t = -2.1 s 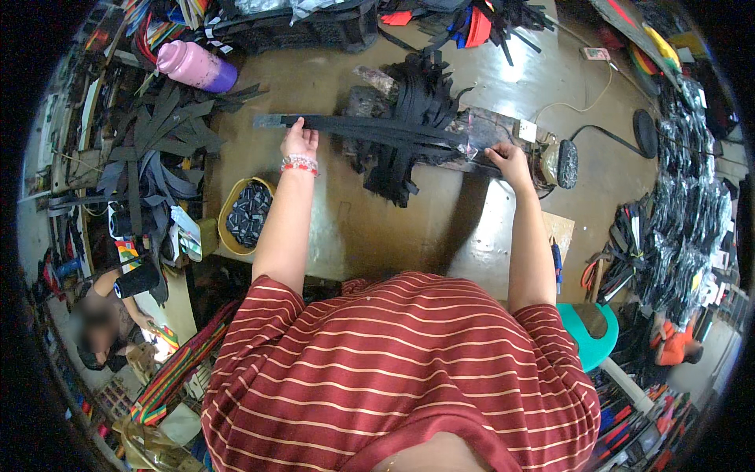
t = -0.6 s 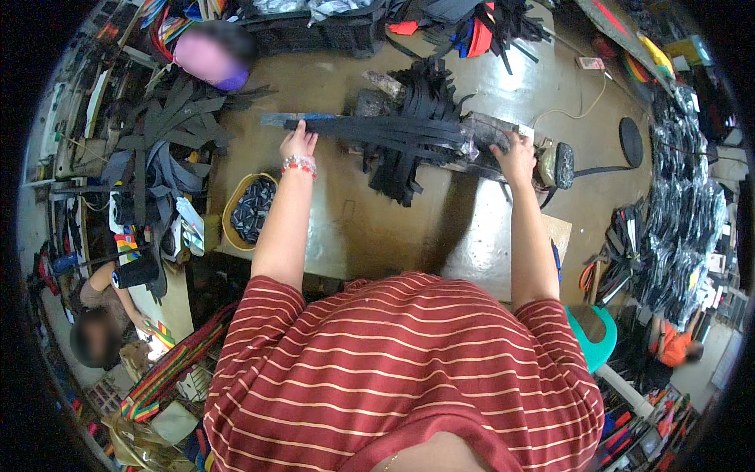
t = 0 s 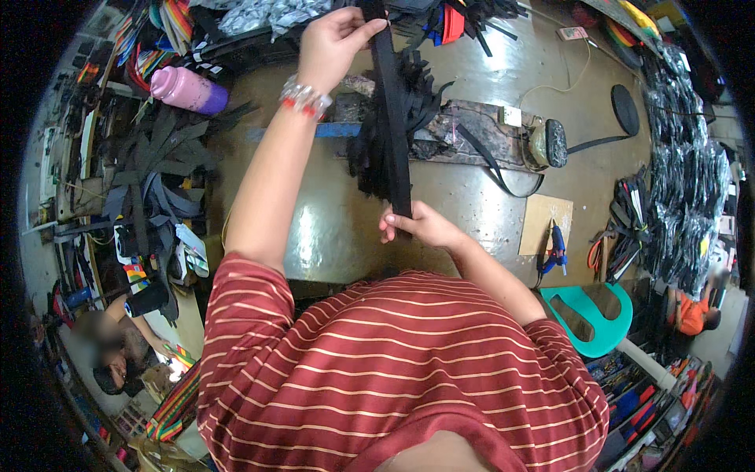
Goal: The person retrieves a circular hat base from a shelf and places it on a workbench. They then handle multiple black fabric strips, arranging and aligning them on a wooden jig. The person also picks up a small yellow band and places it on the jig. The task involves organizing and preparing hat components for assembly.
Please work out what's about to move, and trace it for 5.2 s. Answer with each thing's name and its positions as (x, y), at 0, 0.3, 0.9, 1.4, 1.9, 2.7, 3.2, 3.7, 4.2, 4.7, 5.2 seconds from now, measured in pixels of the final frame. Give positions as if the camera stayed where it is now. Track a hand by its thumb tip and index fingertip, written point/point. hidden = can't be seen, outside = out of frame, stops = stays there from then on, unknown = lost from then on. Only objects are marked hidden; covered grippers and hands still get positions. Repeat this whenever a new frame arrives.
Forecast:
roll of black webbing: (624, 110) (624, 110) (628, 122) (602, 128) (601, 117) (580, 126) (583, 127) (561, 133) (574, 157) stops
bunch of black webbing strips: hidden hidden hidden (361, 138) (369, 136) (362, 129) (366, 132) (359, 134) (369, 133) (348, 148) (358, 139)
left hand: (379, 29)/(370, 31) (400, 54)/(380, 36) (428, 193)/(435, 192) (291, 130)/(291, 140) (286, 128)/(289, 134) (289, 128)/(289, 134) (283, 125)/(287, 127) (325, 130)/(326, 137) (278, 131)/(283, 133) (277, 144)/(278, 144) (316, 42)/(320, 46)
right hand: (384, 216)/(381, 225) (424, 219)/(430, 215) (439, 204)/(438, 204) (483, 154)/(489, 149) (479, 147)/(485, 147) (481, 124)/(488, 120) (485, 146)/(492, 147) (414, 153)/(421, 142) (453, 128)/(461, 127) (431, 140)/(438, 121) (373, 213)/(367, 223)

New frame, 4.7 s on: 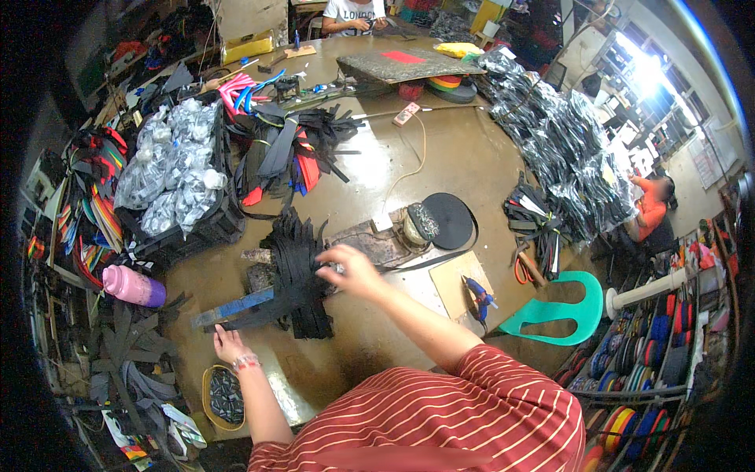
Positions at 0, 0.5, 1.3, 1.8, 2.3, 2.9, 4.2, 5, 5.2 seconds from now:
roll of black webbing: (448, 221) (448, 221) (449, 221) (453, 226) (460, 227) (459, 146) (448, 209) (475, 146) (470, 146)
bunch of black webbing strips: (274, 309) (269, 301) (295, 276) hidden hidden hidden hidden hidden hidden
left hand: (218, 323)/(219, 323) (212, 239)/(216, 241) (344, 335)/(347, 331) (395, 313)/(401, 314) (394, 314)/(399, 311) (422, 303)/(430, 308) (383, 334)/(388, 339) (293, 391)/(297, 394) (331, 368)/(325, 366)
right hand: (323, 278)/(322, 261) (307, 351)/(308, 360) (428, 269)/(429, 259) (446, 266)/(444, 264) (415, 312)/(415, 308) (442, 228)/(440, 225) (400, 359)/(398, 359) (466, 174)/(472, 161) (458, 190)/(457, 179)

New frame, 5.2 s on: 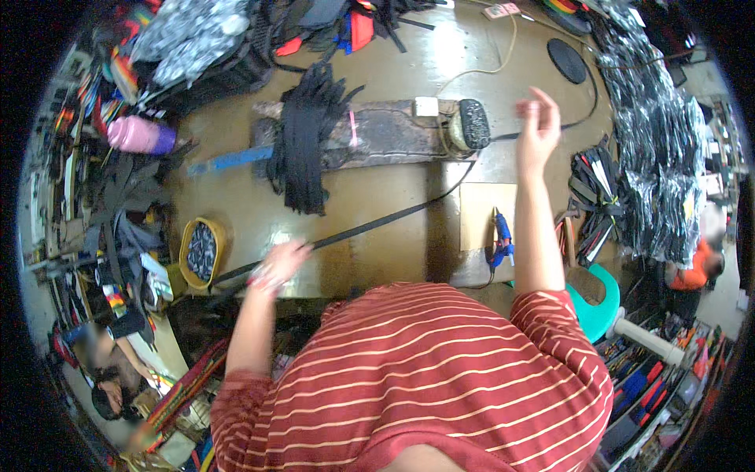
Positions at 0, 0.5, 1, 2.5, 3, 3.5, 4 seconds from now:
roll of black webbing: (566, 60) (471, 64) (500, 36) (566, 50) stops
bunch of black webbing strips: hidden hidden (302, 141) (303, 148) (288, 150) (302, 146) (301, 148)
left hand: (307, 251)/(305, 246) (295, 196)/(299, 202) (235, 158)/(234, 167) (229, 163)/(229, 166) (244, 156)/(246, 160) (225, 157)/(225, 164) (219, 155)/(223, 160)
right hand: (531, 108)/(534, 96) (307, 221)/(314, 181) (402, 131)/(414, 128) (391, 133)/(400, 130) (333, 144)/(340, 144) (396, 121)/(408, 114) (405, 134)/(415, 134)

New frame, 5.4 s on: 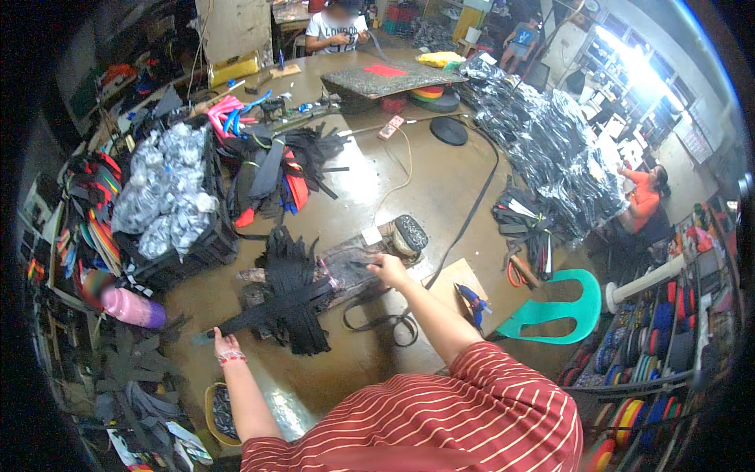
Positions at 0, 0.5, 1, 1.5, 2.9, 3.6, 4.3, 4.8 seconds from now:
left hand: (209, 327)/(216, 328) (186, 408)/(193, 365) (317, 466)/(345, 431) outside unknown
right hand: (367, 269)/(373, 266) (365, 325)/(370, 321) (369, 328)/(373, 323) (360, 328)/(364, 323) (365, 329)/(372, 326) (344, 340)/(346, 338) (349, 257)/(355, 251) (368, 271)/(370, 261)

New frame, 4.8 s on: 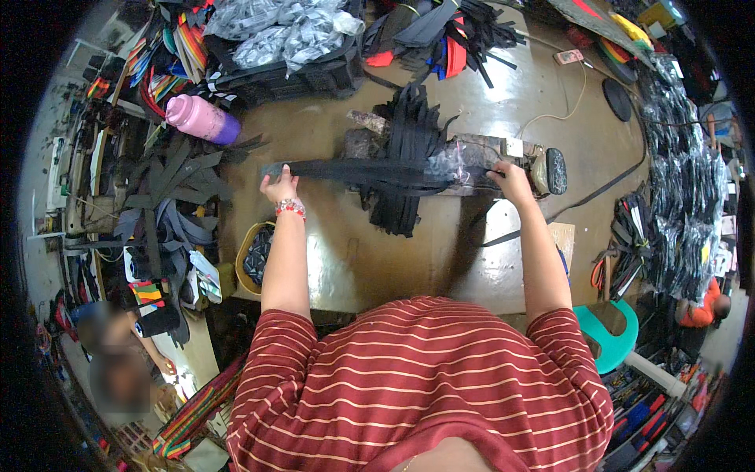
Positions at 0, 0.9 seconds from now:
bunch of black webbing strips: (366, 172) (380, 158)
left hand: (285, 166)/(269, 176) (386, 101)/(375, 90)
right hand: (489, 178)/(496, 170) (372, 235)/(369, 238)

